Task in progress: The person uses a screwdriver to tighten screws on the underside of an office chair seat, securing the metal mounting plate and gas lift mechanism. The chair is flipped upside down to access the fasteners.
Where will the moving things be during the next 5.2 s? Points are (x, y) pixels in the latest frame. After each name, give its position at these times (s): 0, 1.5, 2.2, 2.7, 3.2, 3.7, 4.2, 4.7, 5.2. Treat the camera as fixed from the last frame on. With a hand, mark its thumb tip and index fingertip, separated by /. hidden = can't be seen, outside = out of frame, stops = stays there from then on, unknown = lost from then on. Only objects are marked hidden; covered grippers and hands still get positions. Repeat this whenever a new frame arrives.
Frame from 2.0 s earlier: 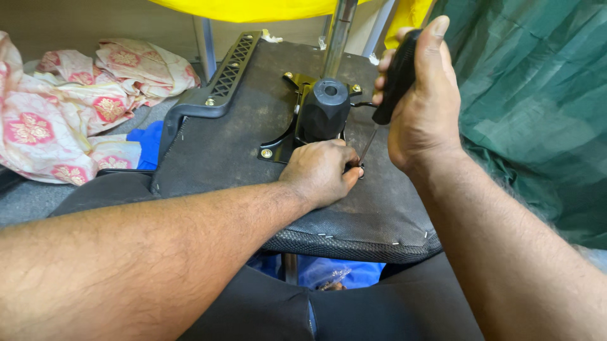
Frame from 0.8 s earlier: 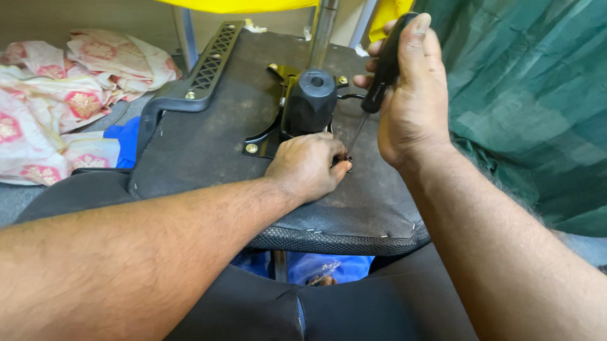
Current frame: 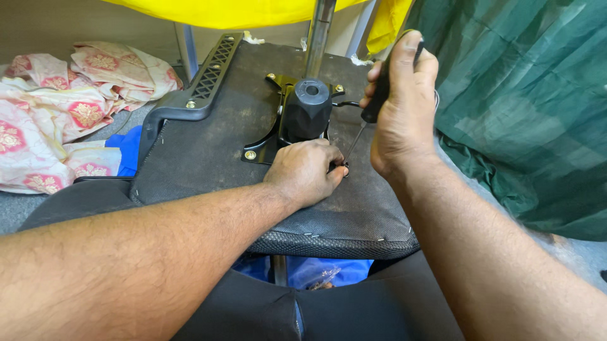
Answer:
black-handled screwdriver: (377, 99) (378, 98) (380, 97) (395, 103) (344, 104) (337, 110) (351, 113) (356, 110) (351, 107)
black office chair with gas lift: (280, 147) (280, 147) (280, 147) (293, 151) (323, 150) (327, 154) (299, 153) (290, 147) (289, 146)
left hand: (345, 173)/(338, 165) (347, 172)/(339, 165) (349, 174)/(340, 165) (352, 176)/(352, 162) (253, 143)/(243, 115) (263, 180)/(233, 142) (304, 178)/(305, 150) (319, 177)/(316, 167) (323, 175)/(317, 164)
right hand: (424, 35)/(393, 49) (413, 45)/(386, 52) (402, 58)/(382, 68) (407, 66)/(419, 56) (352, 67)/(369, 50) (334, 80)/(353, 62) (349, 82)/(368, 68) (359, 77)/(375, 66) (350, 73)/(365, 61)

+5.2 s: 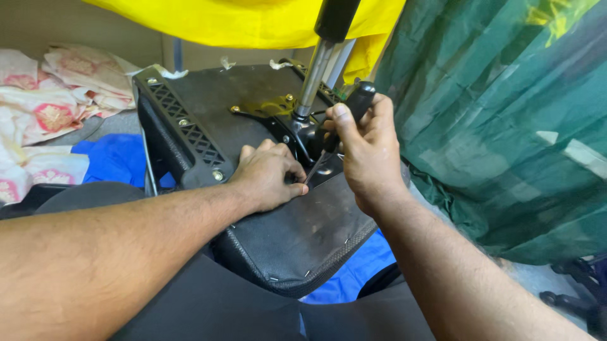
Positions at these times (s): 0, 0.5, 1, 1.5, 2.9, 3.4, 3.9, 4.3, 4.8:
left hand: (307, 193)/(301, 182) (306, 197)/(298, 189) (308, 201)/(299, 192) (307, 210)/(297, 197) (302, 207)/(300, 183) (301, 204)/(300, 179) (301, 207)/(301, 181) (301, 207)/(300, 181) (303, 206)/(295, 179)
right hand: (339, 106)/(351, 97) (353, 96)/(350, 87) (379, 70)/(354, 98) (351, 75)/(343, 104) (378, 85)/(356, 100) (374, 91)/(355, 107) (375, 85)/(348, 107) (363, 82)/(337, 108) (331, 92)/(333, 102)

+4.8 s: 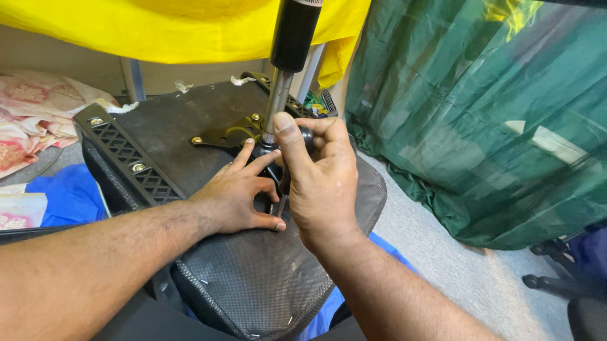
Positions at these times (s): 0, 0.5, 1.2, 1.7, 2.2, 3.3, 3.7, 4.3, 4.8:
black-handled screwdriver: (290, 169) (293, 172) (299, 169) (297, 168) (297, 168) (299, 164) (310, 165) (294, 165) (287, 170)
right hand: (287, 122)/(293, 129) (311, 116)/(300, 125) (318, 113)/(307, 127) (316, 112)/(304, 126) (310, 117)/(300, 122) (314, 111)/(303, 122) (339, 113)/(318, 123) (314, 111)/(292, 125) (301, 115)/(291, 123)

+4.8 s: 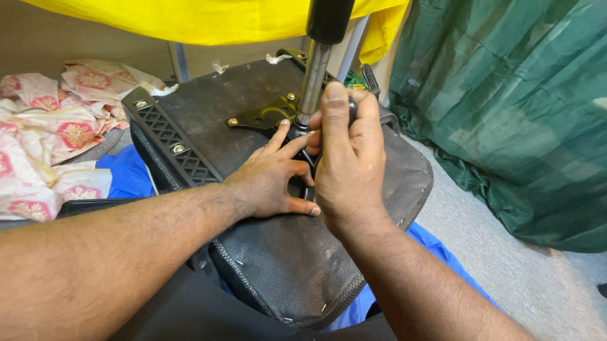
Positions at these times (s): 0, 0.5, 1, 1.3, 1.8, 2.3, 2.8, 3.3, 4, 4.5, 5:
black-handled screwdriver: (321, 153) (328, 149) (334, 148) (337, 150) (335, 149) (339, 147) (339, 150) (334, 146) stops
right hand: (338, 93)/(326, 103) (351, 86)/(331, 97) (368, 87)/(342, 101) (384, 87)/(346, 102) (380, 86)/(343, 99) (380, 89)/(353, 104) (369, 87)/(355, 104) (364, 86)/(347, 95) (357, 90)/(348, 94) (358, 94)/(354, 91) (337, 100)/(346, 90)

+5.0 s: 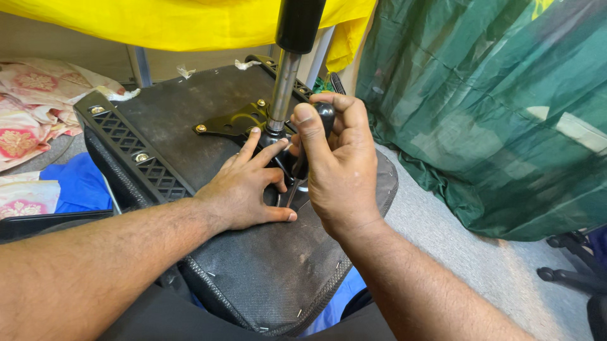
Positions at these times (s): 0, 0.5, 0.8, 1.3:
right hand: (306, 110)/(315, 101) (314, 108)/(316, 95) (310, 108)/(308, 89) (307, 118)/(320, 90)

